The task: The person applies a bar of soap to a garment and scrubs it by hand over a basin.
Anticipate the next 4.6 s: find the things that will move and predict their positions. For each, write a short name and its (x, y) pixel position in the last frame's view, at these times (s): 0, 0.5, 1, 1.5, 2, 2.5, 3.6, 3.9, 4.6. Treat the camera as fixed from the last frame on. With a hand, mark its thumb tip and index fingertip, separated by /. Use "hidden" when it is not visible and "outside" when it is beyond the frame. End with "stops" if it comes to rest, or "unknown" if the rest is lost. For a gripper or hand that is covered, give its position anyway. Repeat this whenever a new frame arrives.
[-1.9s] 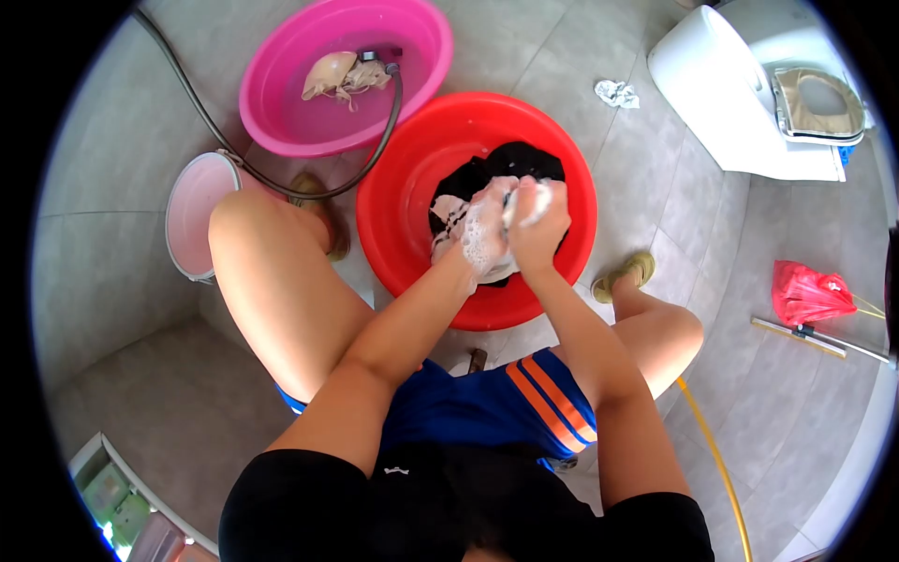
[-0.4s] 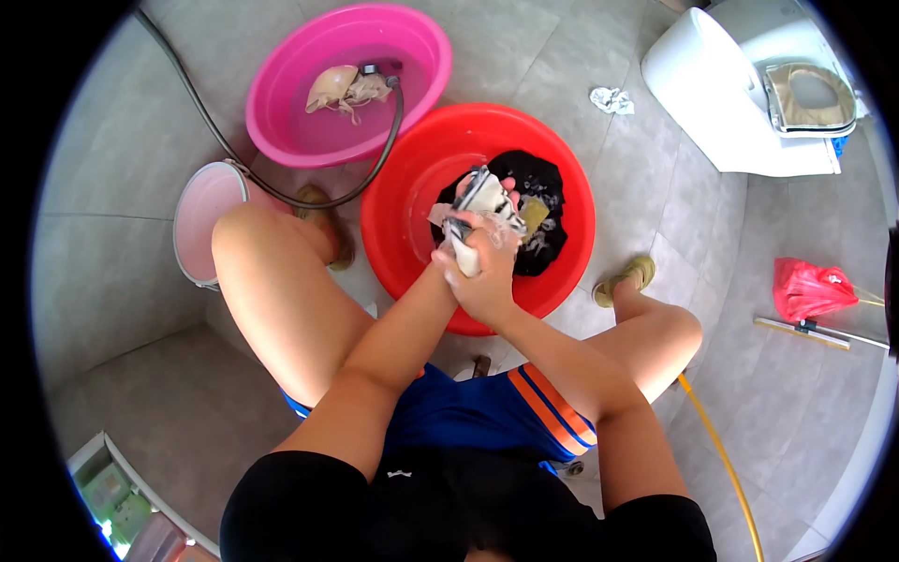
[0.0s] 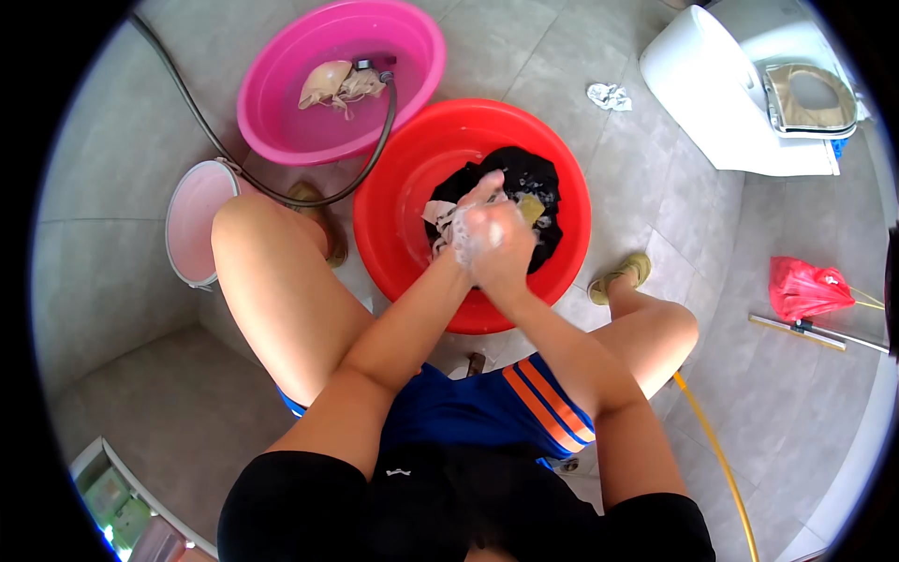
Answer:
white garment with black stripes: (457, 222) (473, 234) (498, 217) (515, 217) (466, 236) (464, 228) (498, 219) (478, 200) (471, 216)
left hand: (490, 181)/(502, 202) (508, 194)/(520, 202) (498, 164)/(509, 166) (470, 164)/(503, 174) (500, 193)/(520, 199) (494, 177)/(497, 196) (510, 188)/(507, 180) (432, 145)/(461, 140) (458, 163)/(481, 161)
right hand: (508, 185)/(514, 186) (544, 173)/(535, 190) (514, 188)/(521, 196) (597, 197)/(585, 182) (500, 206)/(519, 188) (475, 216)/(485, 224) (512, 206)/(521, 181) (516, 213)/(508, 196) (471, 249)/(474, 229)

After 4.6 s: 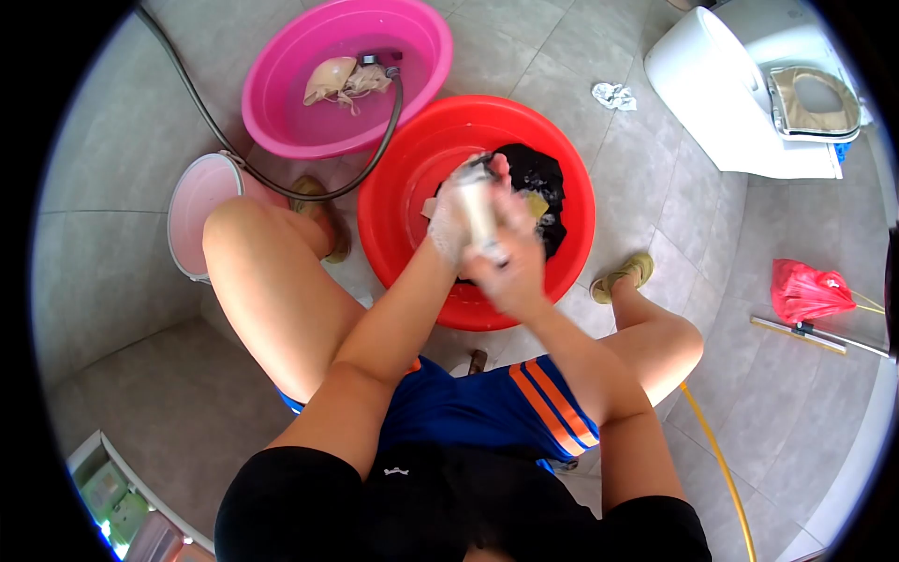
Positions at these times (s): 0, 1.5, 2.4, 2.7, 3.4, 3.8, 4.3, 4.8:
white garment with black stripes: (478, 211) (510, 219) (488, 201) (465, 220) (467, 230) (476, 220) (512, 230) (472, 212)
left hand: (465, 158)/(488, 156) (509, 167)/(518, 168) (445, 135)/(463, 144) (485, 183)/(502, 198) (485, 186)/(491, 197) (509, 184)/(512, 182) (528, 220)/(524, 200) (466, 154)/(470, 158)
right hand: (478, 244)/(481, 224) (569, 166)/(559, 172) (519, 204)/(518, 177) (475, 213)/(499, 213) (503, 201)/(508, 217) (525, 187)/(526, 205) (534, 194)/(550, 173) (494, 219)/(508, 182)

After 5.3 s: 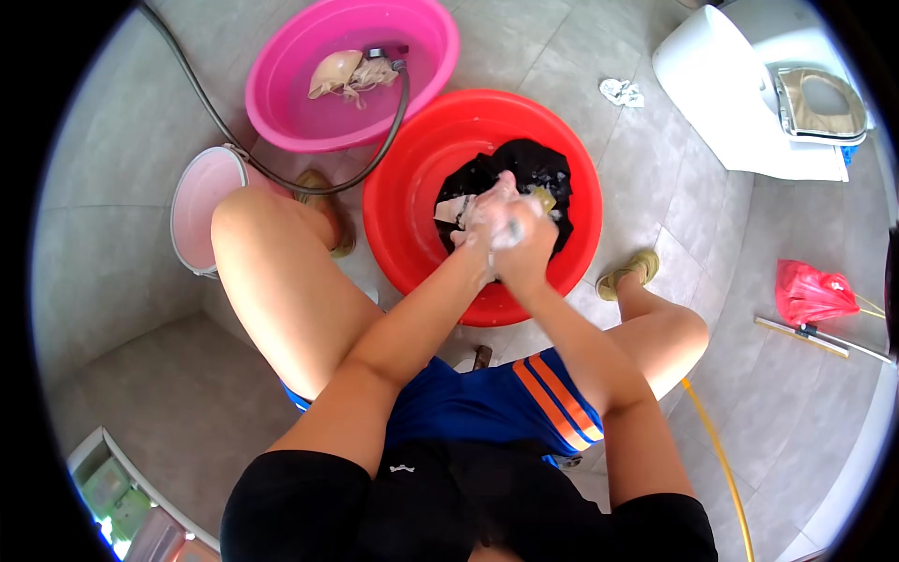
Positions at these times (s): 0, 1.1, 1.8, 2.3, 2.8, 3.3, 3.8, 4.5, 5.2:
white garment with black stripes: (478, 219) (528, 221) (481, 206) (461, 225) (477, 238) (526, 228) (504, 206) (460, 234) (515, 227)
left hand: (511, 184)/(526, 191) (540, 240)/(530, 210) (457, 158)/(464, 162) (483, 173)/(497, 188) (520, 183)/(530, 190) (538, 184)/(540, 196) (452, 126)/(485, 146) (515, 182)/(523, 191) (535, 175)/(530, 180)
right hand: (504, 200)/(512, 198) (544, 170)/(547, 173) (490, 222)/(499, 183) (499, 197)/(505, 189) (554, 173)/(549, 185) (605, 157)/(592, 153) (546, 195)/(549, 185) (510, 184)/(528, 211) (547, 162)/(554, 190)

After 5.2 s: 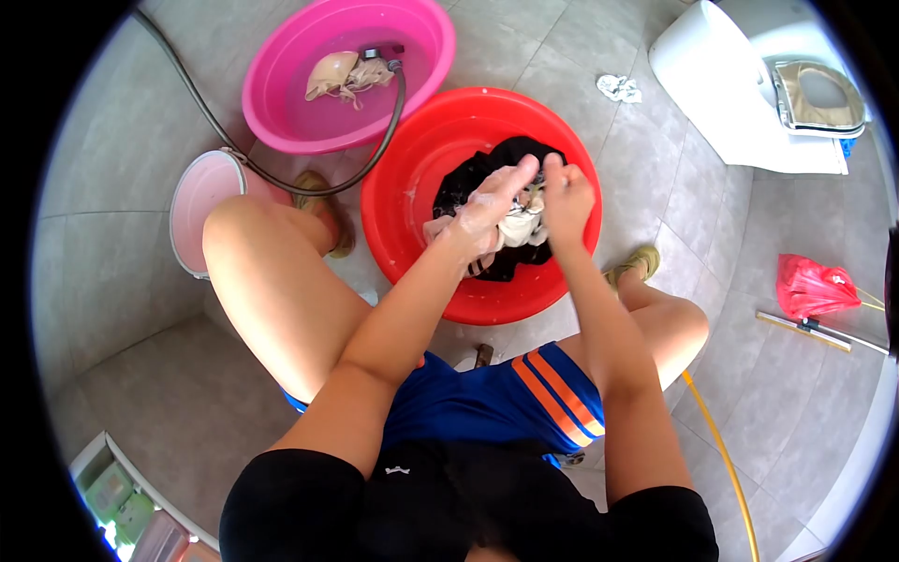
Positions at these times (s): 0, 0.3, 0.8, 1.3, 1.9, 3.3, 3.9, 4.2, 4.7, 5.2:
white garment with black stripes: (513, 225) (515, 212) (503, 189) (510, 225) (459, 227) (498, 194) (458, 226) (461, 228) (515, 229) (488, 201)
left hand: (532, 172)/(528, 178) (520, 204)/(514, 195) (463, 144)/(492, 147) (511, 178)/(536, 181) (506, 178)/(508, 189) (472, 144)/(485, 146) (514, 162)/(513, 190) (516, 173)/(517, 192) (536, 175)/(540, 189) (482, 129)/(489, 143)
right hand: (544, 159)/(552, 187) (549, 170)/(558, 180) (538, 191)/(537, 175) (534, 162)/(563, 157) (505, 195)/(506, 201) (525, 210)/(521, 190) (510, 201)/(502, 214) (536, 184)/(520, 206) (568, 160)/(551, 183) (498, 221)/(497, 192)

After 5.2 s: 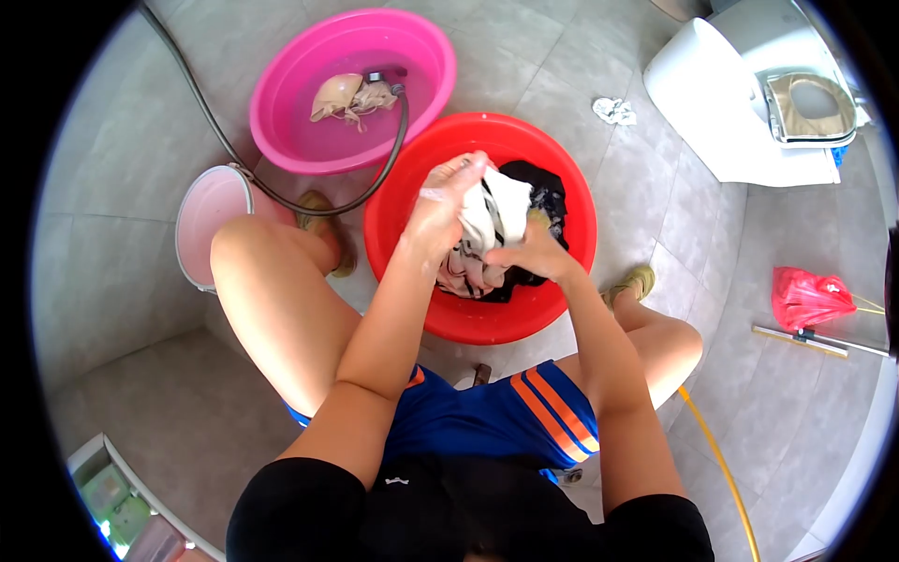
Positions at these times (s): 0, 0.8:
left hand: (482, 157)/(489, 170) (503, 195)/(517, 215)
right hand: (497, 244)/(495, 216) (510, 213)/(518, 213)

